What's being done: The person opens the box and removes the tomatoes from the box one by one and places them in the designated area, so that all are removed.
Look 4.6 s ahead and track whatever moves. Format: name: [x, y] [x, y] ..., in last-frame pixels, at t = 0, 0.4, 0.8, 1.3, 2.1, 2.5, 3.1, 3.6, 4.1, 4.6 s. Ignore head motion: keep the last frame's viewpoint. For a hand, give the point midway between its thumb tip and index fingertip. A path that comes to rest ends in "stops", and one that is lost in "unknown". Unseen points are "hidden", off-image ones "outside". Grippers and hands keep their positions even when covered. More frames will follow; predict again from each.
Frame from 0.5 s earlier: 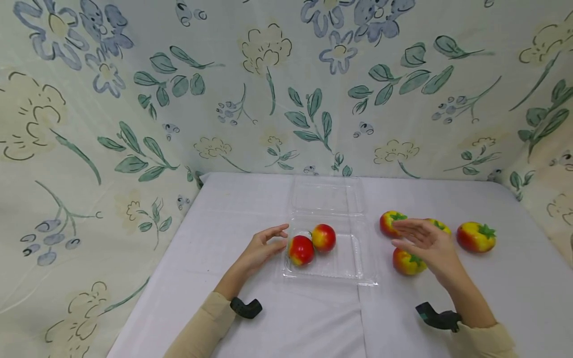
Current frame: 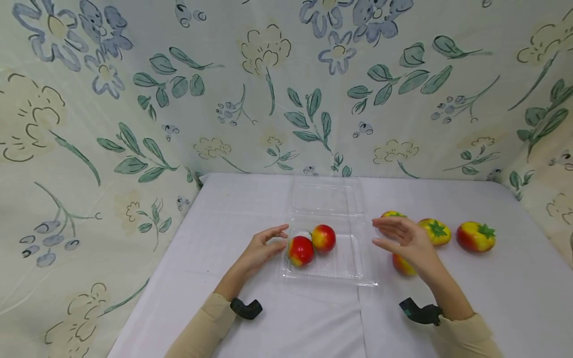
right hand: [380, 231] [364, 234] [351, 235] [340, 236] [328, 236] [327, 236] [327, 237] [329, 238] [333, 238] [337, 238]

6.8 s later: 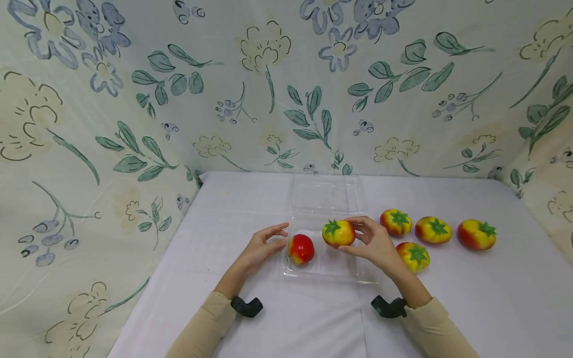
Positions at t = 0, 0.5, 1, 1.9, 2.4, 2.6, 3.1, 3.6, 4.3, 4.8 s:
red and yellow tomato: [338, 233] [341, 231] [348, 231] [365, 230] [380, 230] [387, 230] [403, 233] [417, 233] [433, 236] [440, 237]
right hand: [348, 234] [352, 233] [359, 232] [378, 231] [393, 231] [400, 231] [416, 233] [431, 234] [449, 237] [459, 242]

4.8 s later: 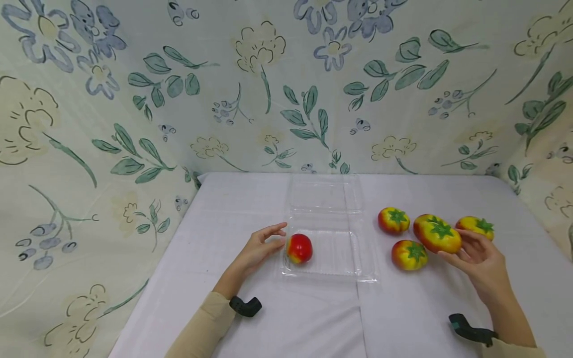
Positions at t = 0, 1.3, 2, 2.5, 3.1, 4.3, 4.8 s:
red and yellow tomato: [437, 235] [449, 254] [447, 257] [449, 260] stops
right hand: [456, 239] [464, 255] [461, 259] [463, 261] [465, 263] [472, 260] [480, 248]

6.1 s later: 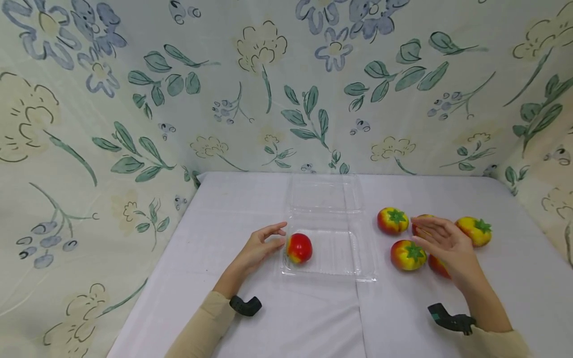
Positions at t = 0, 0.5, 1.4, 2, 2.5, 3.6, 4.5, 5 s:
right hand: [423, 230] [396, 227] [353, 234] [327, 240] [313, 242] [302, 248] stops

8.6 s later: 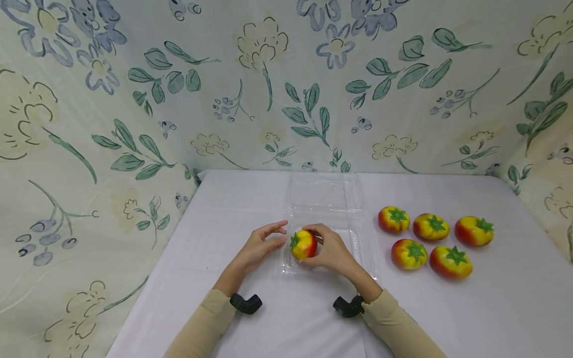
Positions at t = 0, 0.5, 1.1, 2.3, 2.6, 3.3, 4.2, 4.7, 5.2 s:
red and yellow tomato: [304, 245] [306, 242] [312, 239] [327, 238] [330, 237] [340, 238] [359, 239] [370, 238] [382, 235]
right hand: [305, 246] [308, 243] [314, 239] [332, 239] [336, 238] [345, 239] [366, 240] [378, 238] [391, 236]

